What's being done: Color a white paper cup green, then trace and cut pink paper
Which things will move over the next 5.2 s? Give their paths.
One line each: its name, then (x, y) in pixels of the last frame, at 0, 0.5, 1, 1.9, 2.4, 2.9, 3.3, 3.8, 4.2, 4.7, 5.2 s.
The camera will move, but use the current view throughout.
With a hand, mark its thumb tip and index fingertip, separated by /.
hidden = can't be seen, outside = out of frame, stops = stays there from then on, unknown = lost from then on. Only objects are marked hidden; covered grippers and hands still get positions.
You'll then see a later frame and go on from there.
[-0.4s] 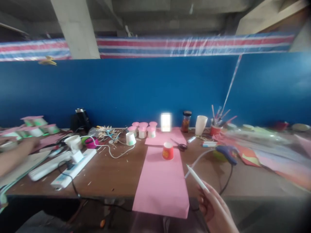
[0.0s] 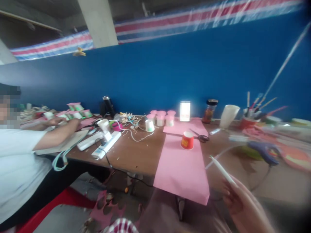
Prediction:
white pen with green end: (224, 172) (220, 170) (225, 166) (206, 131) (200, 132) (195, 132) (198, 128) (197, 130) (195, 131) (195, 126) (192, 129)
right hand: (228, 181)/(225, 175) (221, 179)/(221, 176) (233, 178)/(232, 174) (199, 136)/(201, 138) unknown

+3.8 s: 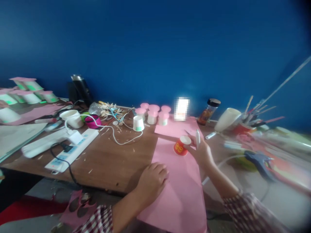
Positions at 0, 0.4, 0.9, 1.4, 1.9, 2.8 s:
white pen with green end: (198, 138) (196, 139) (197, 134) (192, 136) stops
left hand: (166, 179)/(169, 174) (166, 178)/(170, 172) (167, 180)/(169, 173) (166, 180)/(169, 173) (163, 159)/(165, 156) (171, 175)/(172, 175)

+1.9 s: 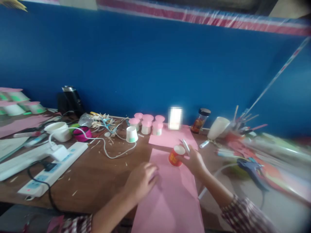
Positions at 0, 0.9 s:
left hand: (158, 173)/(160, 169) (167, 190)/(167, 190)

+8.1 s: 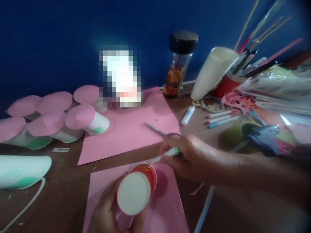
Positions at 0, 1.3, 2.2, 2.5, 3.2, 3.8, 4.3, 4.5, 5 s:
red paper cup: (138, 188) (139, 186) (137, 198) (133, 214) (131, 220) (132, 210) (136, 196) stops
white pen with green end: (163, 156) (184, 209) (144, 166) (147, 169) (147, 165) hidden (205, 224) (194, 214) (186, 199)
left hand: (141, 191)/(127, 175) (147, 198)/(124, 182) (138, 194)/(129, 181) (130, 223)/(119, 184) (147, 218)/(135, 193) (139, 210)/(127, 192) (139, 197)/(132, 179) (140, 195)/(133, 174) (139, 198)/(134, 173)
right hand: (167, 158)/(163, 157) (183, 216)/(176, 203) (129, 217)/(128, 189) (127, 219)/(130, 187) (129, 210)/(133, 184) unknown

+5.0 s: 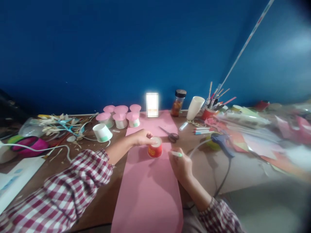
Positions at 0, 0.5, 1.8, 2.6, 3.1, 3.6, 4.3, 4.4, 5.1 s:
white pen with green end: (176, 154) (177, 155) (175, 155) (174, 155) (171, 160) (169, 165) (168, 167) (168, 168) (158, 171)
right hand: (171, 152)/(171, 153) (176, 155)/(174, 153) (172, 153)/(171, 153) (172, 154)/(171, 154) (170, 159)/(169, 159) (168, 164)/(167, 164) (168, 166)/(167, 166) (168, 166)/(166, 166) (157, 170)/(154, 166)

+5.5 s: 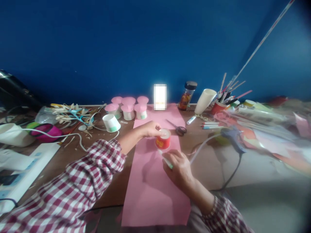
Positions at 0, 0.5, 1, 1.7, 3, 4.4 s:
white pen with green end: (167, 162) (167, 161) (168, 160) (174, 158) (181, 126) (169, 126)
left hand: (166, 136)/(162, 133) (165, 136)/(162, 134) (166, 135)/(161, 134) (167, 135)/(161, 133) (166, 136)/(160, 134) (160, 148)/(165, 133)
right hand: (166, 160)/(162, 156) (166, 159)/(163, 156) (169, 158)/(165, 156) (174, 158)/(170, 156) (175, 137)/(174, 130) (166, 134)/(165, 128)

